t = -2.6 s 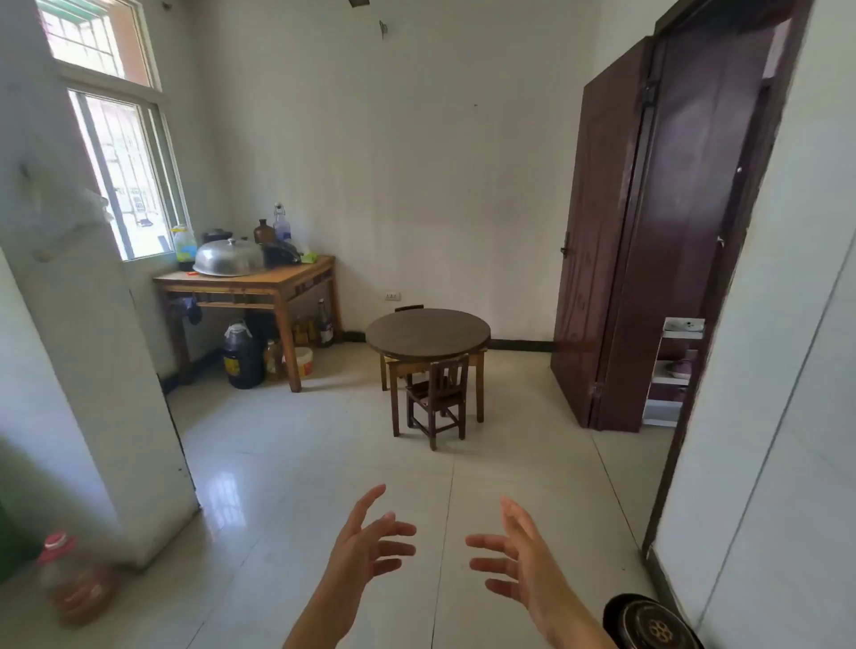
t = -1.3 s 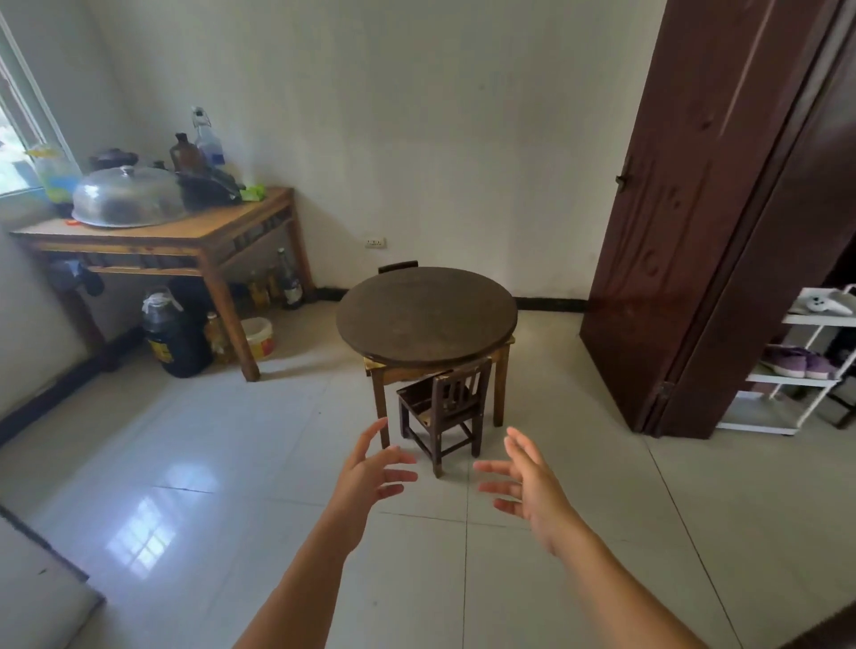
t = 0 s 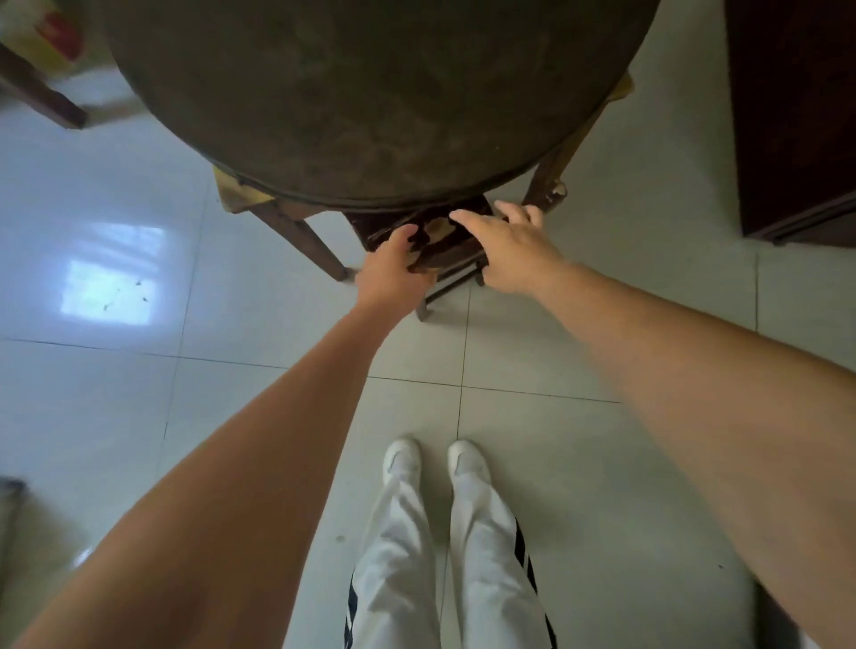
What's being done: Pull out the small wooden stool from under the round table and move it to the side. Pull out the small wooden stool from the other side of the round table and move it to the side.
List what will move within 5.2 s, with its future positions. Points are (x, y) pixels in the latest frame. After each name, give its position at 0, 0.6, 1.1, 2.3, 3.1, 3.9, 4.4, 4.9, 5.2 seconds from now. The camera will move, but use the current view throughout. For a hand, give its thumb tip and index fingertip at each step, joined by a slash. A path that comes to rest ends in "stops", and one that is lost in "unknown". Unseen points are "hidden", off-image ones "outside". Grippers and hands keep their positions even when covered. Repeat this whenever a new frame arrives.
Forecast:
small wooden chair with large chipped patches: (431, 241) (455, 273) (495, 445) (500, 489) stops
left hand: (431, 275)/(416, 228) (459, 324)/(452, 309) outside/(492, 632) outside outside outside outside outside outside
right hand: (489, 267)/(457, 214) (509, 322)/(495, 307) (562, 615)/(549, 591) outside outside outside outside outside outside

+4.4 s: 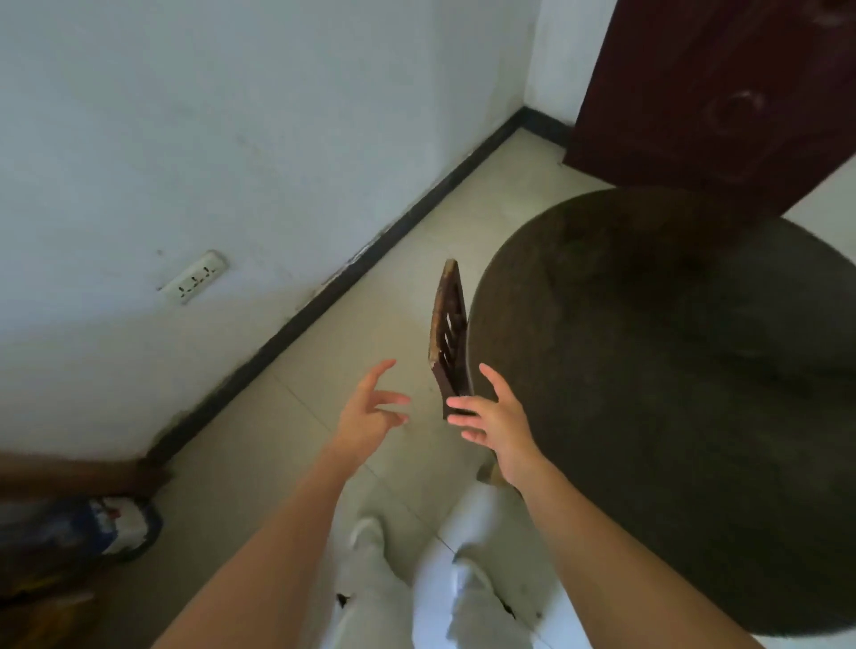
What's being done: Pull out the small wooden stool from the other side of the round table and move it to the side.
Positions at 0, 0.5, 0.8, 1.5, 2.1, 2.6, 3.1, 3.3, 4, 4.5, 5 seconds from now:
small wooden chair with cracked seat stripe: (451, 341) (451, 341) (455, 321) (395, 440) outside outside outside outside outside outside outside
left hand: (398, 419)/(395, 363) (411, 308)/(447, 283) (436, 307)/(445, 307) (332, 526)/(337, 492) outside outside outside outside outside outside outside
right hand: (458, 401)/(477, 366) (417, 331)/(453, 304) (431, 345)/(454, 316) (398, 516)/(376, 468) outside outside outside outside outside outside unknown

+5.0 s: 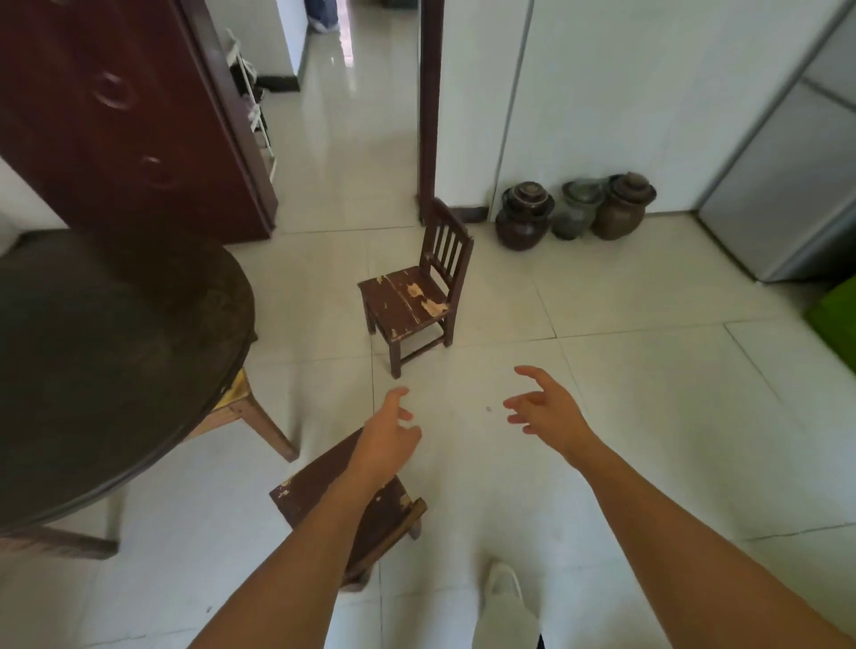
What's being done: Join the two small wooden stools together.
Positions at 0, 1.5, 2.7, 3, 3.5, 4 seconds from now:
small wooden chair with large chipped patches: (415, 297) (415, 297) (420, 392) (428, 423) (433, 453) (439, 463)
small wooden chair with cracked seat stripe: (350, 508) (350, 508) (350, 508) (350, 508) (350, 508) (357, 530)
left hand: (417, 427)/(409, 392) (466, 200)/(435, 212) (456, 368)/(455, 355) (462, 434)/(462, 417) (443, 510)/(433, 488) (429, 543)/(417, 531)
right hand: (513, 401)/(513, 373) (466, 198)/(434, 192) (480, 350)/(469, 351) (491, 410)/(480, 410) (500, 478)/(478, 473) (503, 509)/(460, 511)

